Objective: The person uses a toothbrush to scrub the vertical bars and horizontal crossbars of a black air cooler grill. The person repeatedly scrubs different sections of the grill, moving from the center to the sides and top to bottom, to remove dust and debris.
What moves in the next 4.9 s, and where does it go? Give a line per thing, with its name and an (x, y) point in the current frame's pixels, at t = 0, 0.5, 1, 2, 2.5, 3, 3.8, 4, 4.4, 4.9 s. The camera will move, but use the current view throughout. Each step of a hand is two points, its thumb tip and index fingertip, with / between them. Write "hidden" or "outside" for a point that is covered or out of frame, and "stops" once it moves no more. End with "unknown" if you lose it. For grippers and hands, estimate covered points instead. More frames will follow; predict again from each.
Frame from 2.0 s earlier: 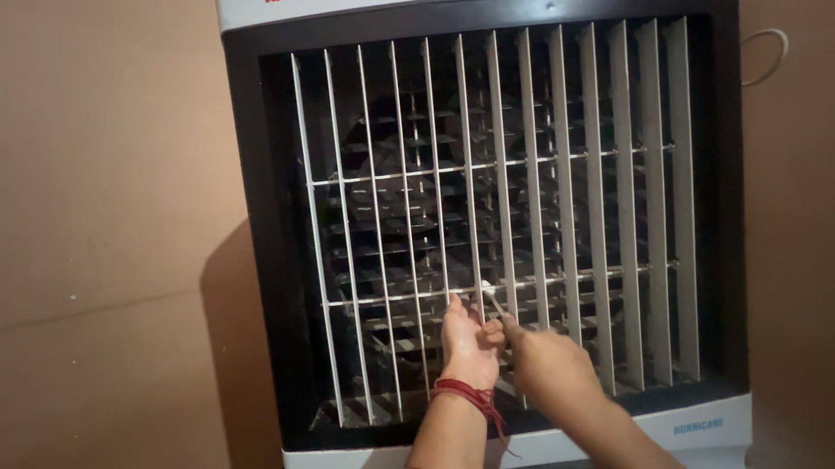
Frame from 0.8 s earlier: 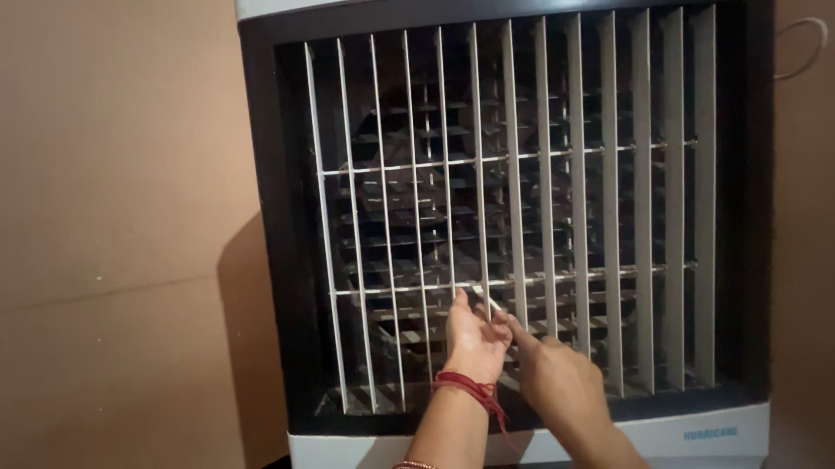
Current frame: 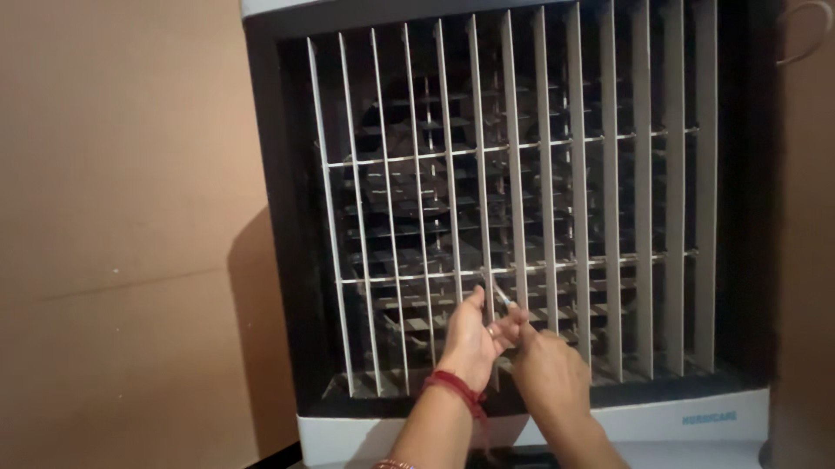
blue and white toothbrush: (521, 318) (533, 340) (544, 340) (492, 306) (489, 322) (489, 294) (498, 294) (493, 292) (498, 291) (503, 290)
left hand: (478, 283)/(505, 298) (505, 309)/(515, 338) (542, 327)/(545, 348) (492, 336)/(488, 314) (484, 348)/(475, 306) (495, 321)/(487, 281) (499, 305)/(498, 303) (493, 308)/(489, 291) (502, 307)/(509, 284) (507, 315)/(508, 306)
right hand: (526, 341)/(518, 324) (547, 381)/(547, 338) (555, 372)/(553, 358) (536, 338)/(538, 337) (533, 338)/(530, 333) (536, 347)/(529, 340) (542, 355)/(533, 349) (542, 354)/(531, 352) (543, 355)/(537, 350) (548, 359)/(542, 356)

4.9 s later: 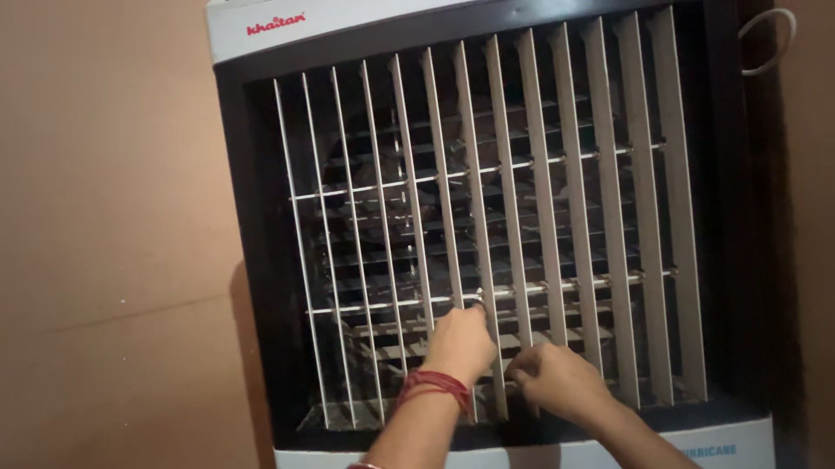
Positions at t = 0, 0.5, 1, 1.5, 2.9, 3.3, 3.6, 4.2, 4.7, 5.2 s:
blue and white toothbrush: (475, 306) (472, 366) (525, 355) (526, 346) (509, 322) (495, 335) (506, 317) (515, 323) (508, 308) (516, 312)
left hand: (478, 331)/(480, 323) (479, 370)/(466, 366) (509, 342)/(528, 338) (507, 332)/(515, 328) (491, 301)/(474, 300) (458, 286)/(484, 292) (457, 281)/(485, 290) (459, 285)/(483, 291) (456, 283)/(476, 297) (460, 285)/(490, 299)
right hand: (520, 375)/(516, 373) (501, 392)/(520, 438) (534, 383)/(535, 393) (548, 381)/(530, 337) (521, 352)/(506, 320) (503, 367)/(497, 326) (506, 353)/(502, 313) (511, 355)/(512, 317) (501, 332)/(504, 308) (502, 355)/(505, 342)

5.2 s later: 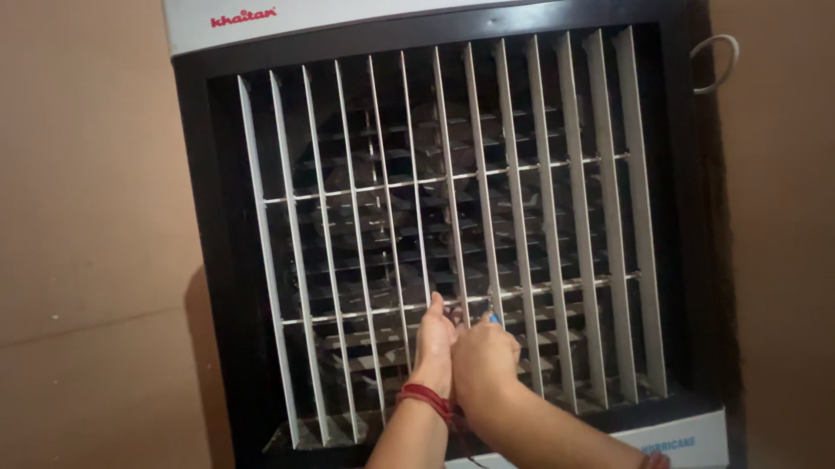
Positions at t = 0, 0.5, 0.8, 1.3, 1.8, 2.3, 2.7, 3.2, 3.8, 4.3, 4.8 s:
blue and white toothbrush: (494, 319) (489, 325) (478, 337) (482, 338) (498, 340) (479, 351) (506, 369) (511, 330) (517, 329) (495, 337) (495, 330)
left hand: (438, 294)/(468, 307) (433, 293)/(453, 299) (433, 294)/(451, 299) (427, 297)/(436, 315) (435, 299)/(451, 313) (435, 299)/(456, 305) (435, 304)/(448, 317) (463, 296)/(478, 301) (458, 290)/(484, 298) (462, 283)/(482, 301) (458, 285)/(482, 291)
right hand: (482, 364)/(485, 351) (504, 371)/(488, 326) (486, 380)/(476, 336) (492, 343)/(487, 349) (501, 344)/(490, 330) (485, 366)/(482, 355) (516, 392)/(516, 378) (529, 354)/(522, 325) (517, 373)/(518, 322) (514, 363)/(504, 330) (495, 380)/(501, 324)

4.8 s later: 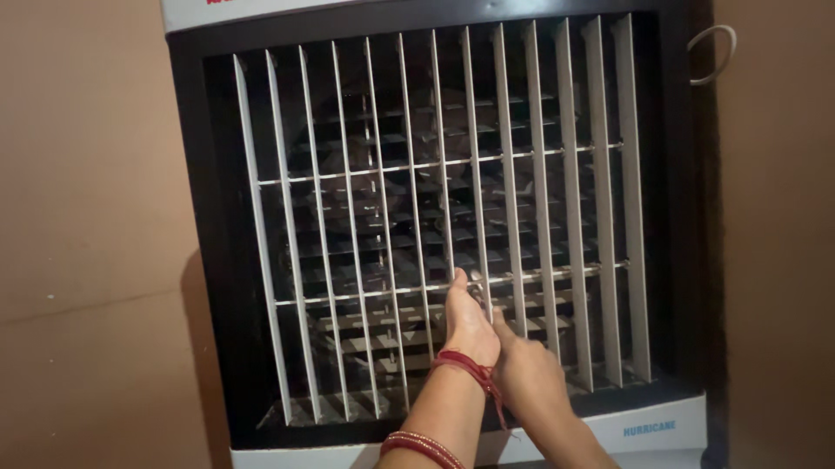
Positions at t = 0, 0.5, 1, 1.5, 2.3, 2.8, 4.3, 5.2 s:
blue and white toothbrush: (494, 313) (520, 324) (529, 319) (531, 321) (514, 327) (526, 308) (577, 362) (535, 312)
left hand: (458, 268)/(481, 275) (460, 267)/(482, 280) (473, 270)/(491, 288) (476, 270)/(496, 282) (478, 274)/(498, 287) (475, 275)/(505, 286) (477, 278)/(484, 294) (494, 280)/(505, 280)
right hand: (494, 362)/(500, 307) (508, 372)/(519, 311) (513, 361)/(528, 308) (511, 365)/(532, 308) (528, 378)/(520, 326) (516, 362)/(526, 304) (604, 410)/(592, 361) (550, 362)/(541, 311)

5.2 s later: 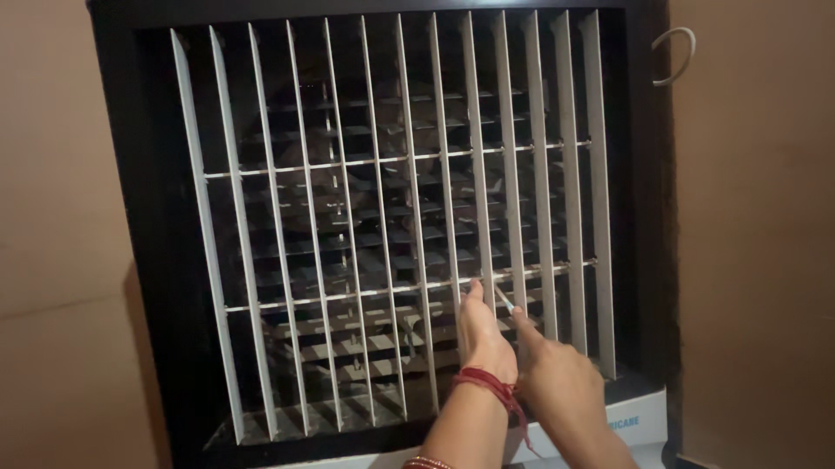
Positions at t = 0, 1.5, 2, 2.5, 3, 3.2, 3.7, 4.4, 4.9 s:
blue and white toothbrush: (515, 313) (517, 307) (503, 322) (506, 320) (581, 358) (544, 321) (516, 305) stops
left hand: (472, 280)/(481, 280) (470, 270)/(487, 280) (464, 272)/(486, 278) (462, 271)/(480, 281) (473, 292)/(467, 304) (487, 310)/(485, 303) (490, 283)/(501, 286) (483, 279)/(503, 279) (482, 282)/(502, 284)
right hand: (532, 364)/(521, 311) (516, 349)/(519, 300) (503, 378)/(509, 324) (502, 383)/(513, 320) (601, 414)/(587, 348) (571, 372)/(558, 324) (518, 362)/(524, 306) (540, 343)/(525, 304) (527, 360)/(525, 303)

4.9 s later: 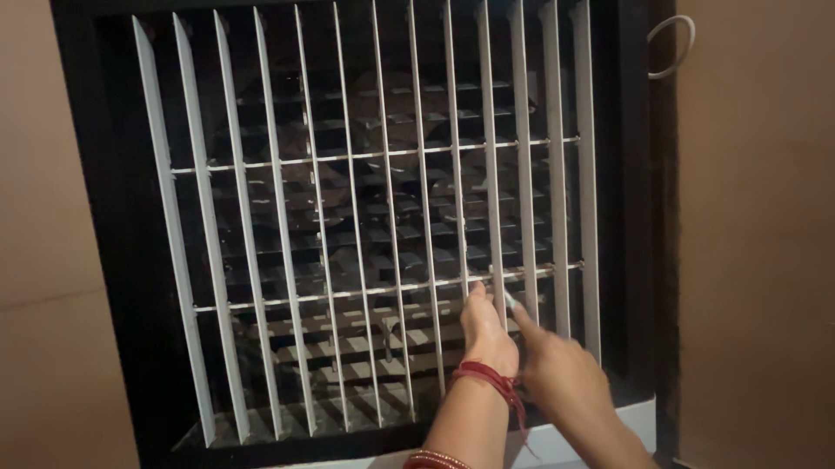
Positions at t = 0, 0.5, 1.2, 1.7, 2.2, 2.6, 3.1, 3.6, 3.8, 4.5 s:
blue and white toothbrush: (513, 305) (524, 307) (524, 306) (534, 327) (535, 318) (595, 367) (556, 305) (560, 313) (557, 304) (557, 297)
left hand: (476, 284)/(496, 286) (473, 283)/(495, 281) (479, 284)/(501, 286) (493, 284)/(516, 281) (495, 285)/(518, 282) (493, 290)/(509, 284) (492, 287)/(507, 286) stops
right hand: (523, 367)/(521, 307) (529, 373)/(527, 303) (524, 364)/(524, 295) (520, 383)/(536, 322) (552, 379)/(545, 314) (648, 433)/(623, 380) (577, 343)/(567, 307) (562, 366)/(564, 308) (560, 357)/(560, 307) (546, 359)/(563, 299)

